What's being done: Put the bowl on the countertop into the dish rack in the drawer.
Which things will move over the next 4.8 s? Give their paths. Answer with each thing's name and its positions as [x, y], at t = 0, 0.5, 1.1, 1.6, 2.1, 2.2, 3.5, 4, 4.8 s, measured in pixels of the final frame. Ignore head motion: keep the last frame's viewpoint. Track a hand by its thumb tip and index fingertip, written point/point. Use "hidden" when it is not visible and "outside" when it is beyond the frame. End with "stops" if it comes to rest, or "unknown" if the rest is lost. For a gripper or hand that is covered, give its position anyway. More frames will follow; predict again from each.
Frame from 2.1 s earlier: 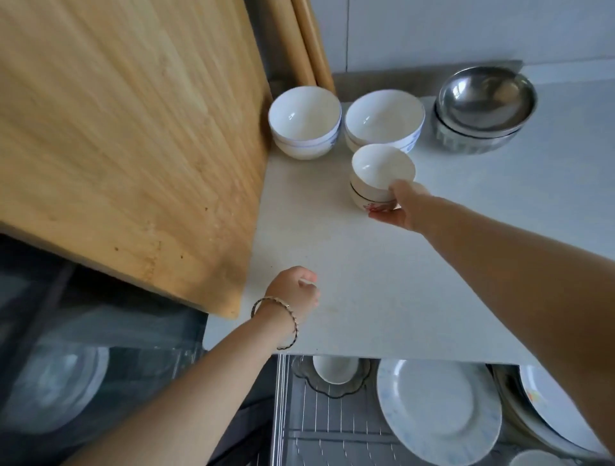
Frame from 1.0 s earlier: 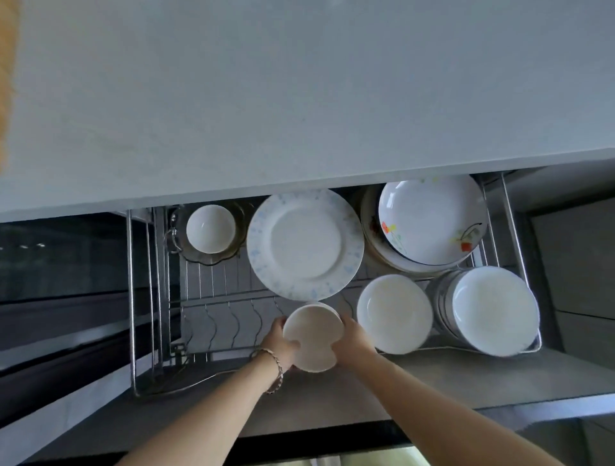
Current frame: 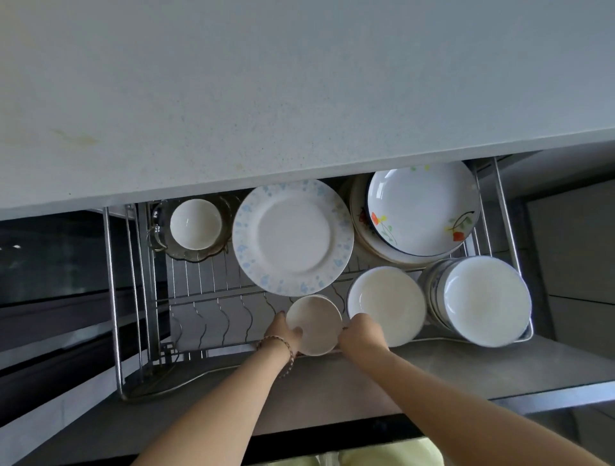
stack of white bowls with blue pattern: outside outside outside outside [277, 171] [332, 229] [391, 309] [388, 298] [388, 298]
left hand: [296, 331]/[293, 318] [164, 177]/[186, 169] outside [16, 22]/[31, 12] [207, 199]/[217, 149] [265, 247]/[276, 201] [353, 321]/[348, 287] [352, 282]/[353, 268] outside
right hand: [353, 335]/[350, 340] [280, 193]/[269, 198] outside outside [349, 207]/[327, 192] [388, 225]/[376, 223] [427, 291]/[414, 271] [417, 275]/[412, 265] outside

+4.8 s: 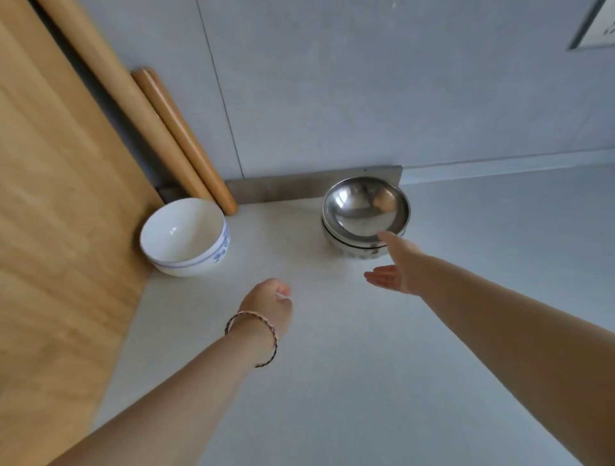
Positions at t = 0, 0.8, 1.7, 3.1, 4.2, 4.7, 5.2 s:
stack of stainless steel bowls: [365, 215] [349, 416] outside hidden outside outside hidden
stack of white bowls with blue pattern: [185, 236] [185, 236] [185, 236] [185, 236] [274, 409] outside outside
left hand: [276, 302]/[291, 298] outside/[286, 436] outside [138, 317]/[137, 308] [232, 465]/[232, 417] outside outside
right hand: [374, 235]/[376, 245] outside outside [213, 346]/[216, 340] [342, 441]/[327, 379] outside outside

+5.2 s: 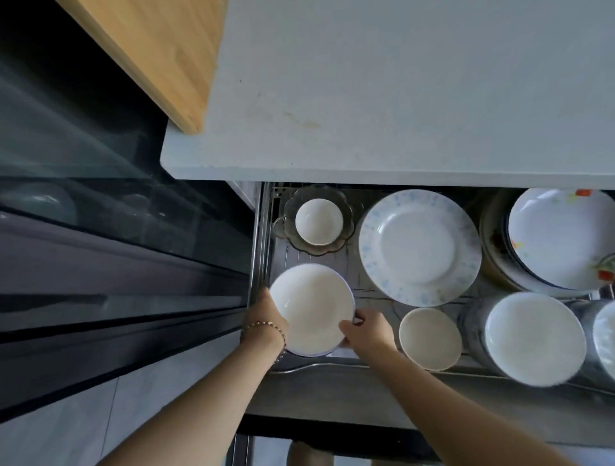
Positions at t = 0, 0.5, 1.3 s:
left hand: [270, 317]/[266, 295] [277, 297]/[269, 290] [267, 307]/[272, 309]

